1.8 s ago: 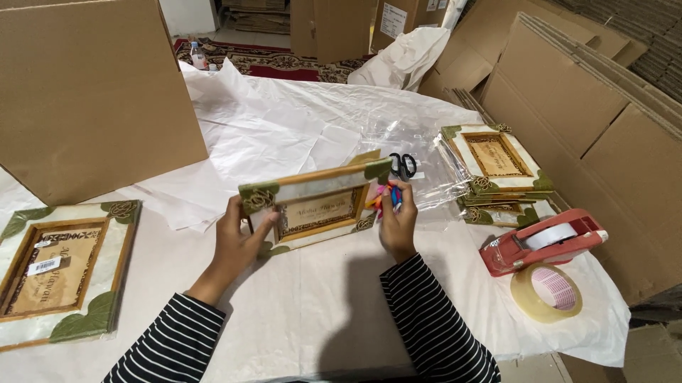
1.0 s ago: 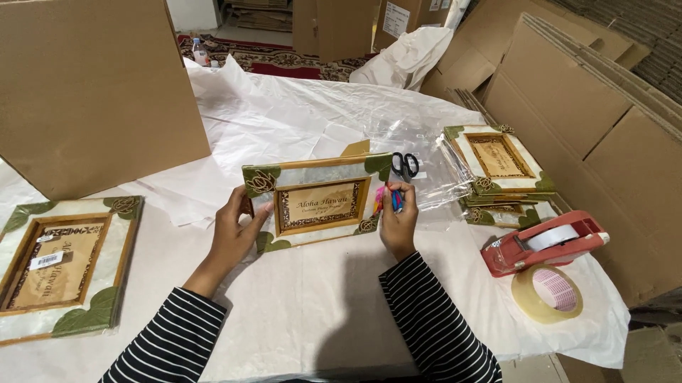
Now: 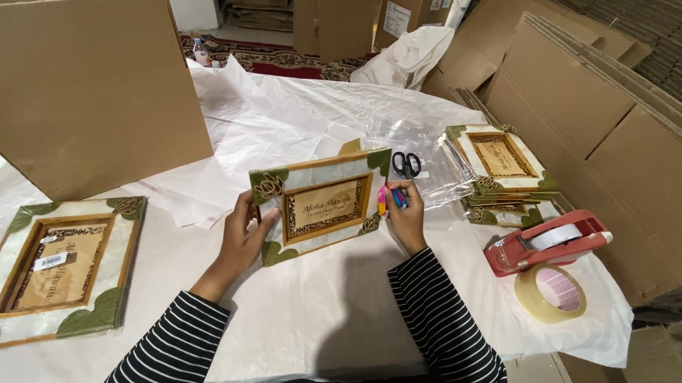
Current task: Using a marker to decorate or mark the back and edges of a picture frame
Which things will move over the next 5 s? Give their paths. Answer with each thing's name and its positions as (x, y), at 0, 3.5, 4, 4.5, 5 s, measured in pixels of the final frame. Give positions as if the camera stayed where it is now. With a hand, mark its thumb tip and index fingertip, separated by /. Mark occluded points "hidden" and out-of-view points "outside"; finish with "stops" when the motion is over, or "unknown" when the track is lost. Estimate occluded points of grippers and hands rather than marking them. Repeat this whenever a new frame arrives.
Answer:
small multicolored cloth: (391, 199) (385, 214) (384, 213) (388, 213) (404, 205)
right hand: (387, 188)/(392, 188) (359, 213)/(387, 205) (361, 214)/(380, 194) (359, 204)/(378, 200) (407, 203)/(417, 197)

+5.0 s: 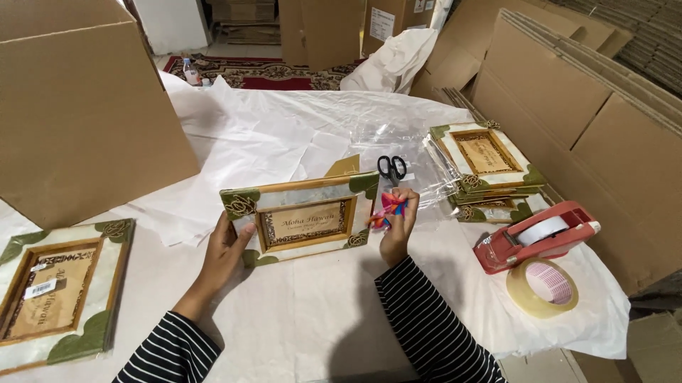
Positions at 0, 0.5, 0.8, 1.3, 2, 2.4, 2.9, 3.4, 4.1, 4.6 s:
small multicolored cloth: (387, 210) (374, 205) (358, 212) (344, 217) (352, 213) (347, 219) (365, 205) (354, 221) (358, 213) (310, 246)
left hand: (258, 226)/(254, 200) (253, 224)/(250, 203) (254, 222)/(250, 207) (254, 217)/(248, 218) (260, 224)/(249, 225) (260, 225)/(251, 224) (259, 229)/(252, 222) (255, 221)/(251, 218) (254, 221)/(250, 221) (253, 217)/(246, 223)
right hand: (390, 208)/(399, 201) (367, 202)/(380, 200) (350, 215)/(351, 202) (346, 221)/(336, 213) (353, 212)/(348, 208) (347, 223)/(341, 220) (362, 207)/(360, 203) (353, 222)/(351, 222) (354, 217)/(351, 214) (315, 250)/(307, 249)

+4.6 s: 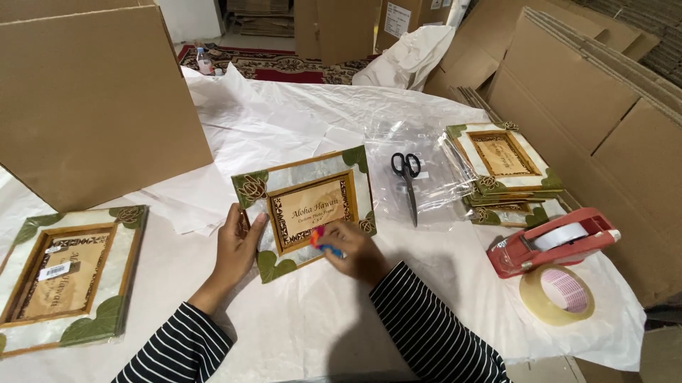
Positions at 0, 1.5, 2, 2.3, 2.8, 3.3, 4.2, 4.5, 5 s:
white picture frame with green corners: (309, 211) (309, 214) (310, 215) (317, 219) (316, 217) (321, 219) (313, 215) (315, 217) (326, 229)
small multicolored cloth: (323, 240) (372, 206) (371, 215) (374, 200) (374, 212) (378, 200) (377, 203) (360, 217) (372, 210)
left hand: (270, 209)/(262, 214) (270, 210)/(263, 214) (271, 214)/(264, 211) (275, 225)/(271, 217) (274, 225)/(269, 214) (278, 230)/(270, 217) (272, 218)/(266, 210) (274, 225)/(267, 212) (295, 253)/(285, 241)
right hand: (328, 245)/(320, 244) (373, 210)/(367, 206) (369, 218)/(365, 218) (379, 201)/(372, 197) (373, 213)/(369, 215) (382, 200)/(376, 195) (377, 204)/(376, 200) (360, 215)/(360, 209) (373, 206)/(373, 204)

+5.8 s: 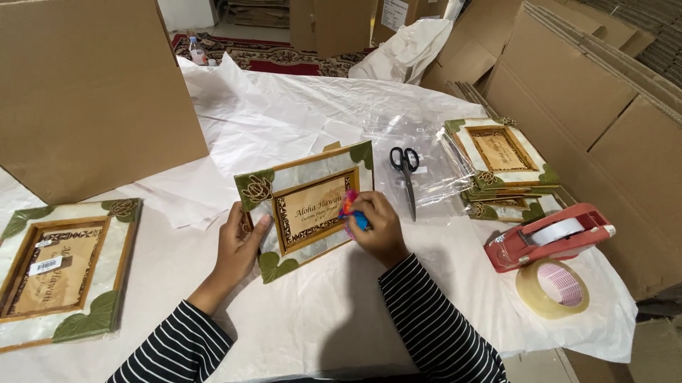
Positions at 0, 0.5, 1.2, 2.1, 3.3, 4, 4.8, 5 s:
small multicolored cloth: (353, 212) (326, 231) (361, 206) (367, 205) (317, 239) (263, 235) (357, 200) (359, 195)
left hand: (273, 213)/(267, 203) (275, 217)/(269, 204) (279, 231)/(267, 206) (272, 225)/(264, 215) (254, 216)/(263, 221) (241, 212)/(256, 222) stops
right hand: (352, 215)/(351, 213) (326, 235)/(323, 237) (359, 210)/(356, 216) (361, 208)/(359, 203) (321, 251)/(322, 246) (264, 250)/(261, 251) (354, 202)/(352, 196) (357, 201)/(355, 193)

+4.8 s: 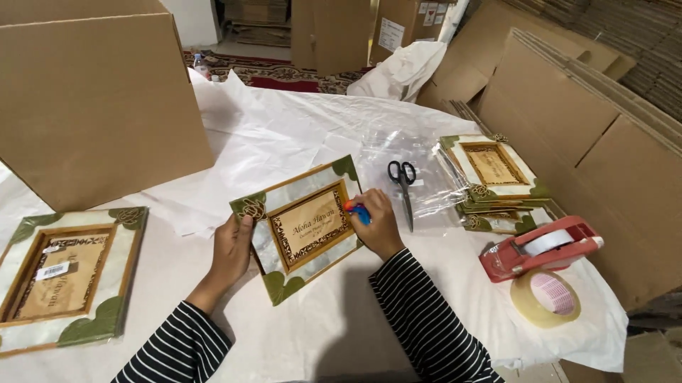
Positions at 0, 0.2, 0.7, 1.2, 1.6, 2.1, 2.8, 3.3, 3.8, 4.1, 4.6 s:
right hand: (354, 213)/(352, 207) (356, 212)/(355, 205) (358, 204)/(357, 198) (359, 211)/(364, 207) (364, 200)/(368, 198) (366, 197)/(370, 196) (360, 213)/(364, 209) (358, 204)/(353, 199) (351, 207)/(345, 196) (353, 210)/(347, 207) (363, 214)/(358, 214)

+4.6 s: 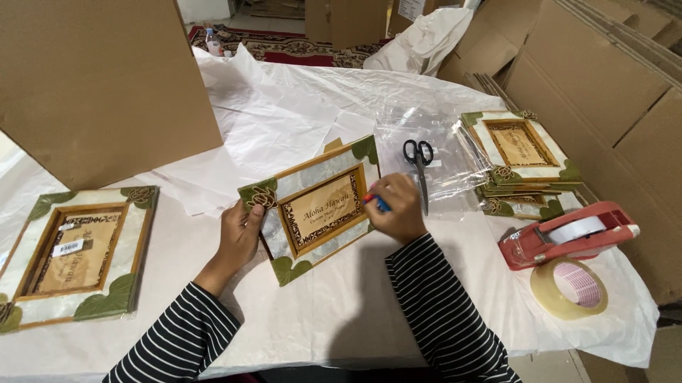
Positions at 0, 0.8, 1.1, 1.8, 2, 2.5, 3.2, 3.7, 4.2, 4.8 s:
white picture frame with green corners: (319, 209) (318, 207) (324, 213) (323, 214) (327, 217) (332, 222) (331, 221) (331, 221) (316, 209) (316, 210)
small multicolored cloth: (374, 201) (377, 201) (383, 181) (369, 195) (377, 187) (341, 213) (353, 189) (390, 181) (375, 197) (365, 193)
left hand: (256, 207)/(266, 213) (254, 207)/(265, 209) (262, 217)/(278, 200) (262, 217)/(280, 206) (270, 229)/(284, 203) (302, 255)/(299, 204) (298, 244)/(299, 219) (296, 246)/(296, 235) (276, 213)/(275, 192) (265, 199)/(277, 197)
right hand: (377, 196)/(371, 196) (372, 202)/(371, 201) (384, 182)/(381, 178) (371, 188)/(368, 184) (379, 181)/(380, 176) (341, 215)/(335, 212) (351, 204)/(344, 196) (391, 181)/(386, 179) (374, 198)/(374, 199) (366, 198)/(360, 192)

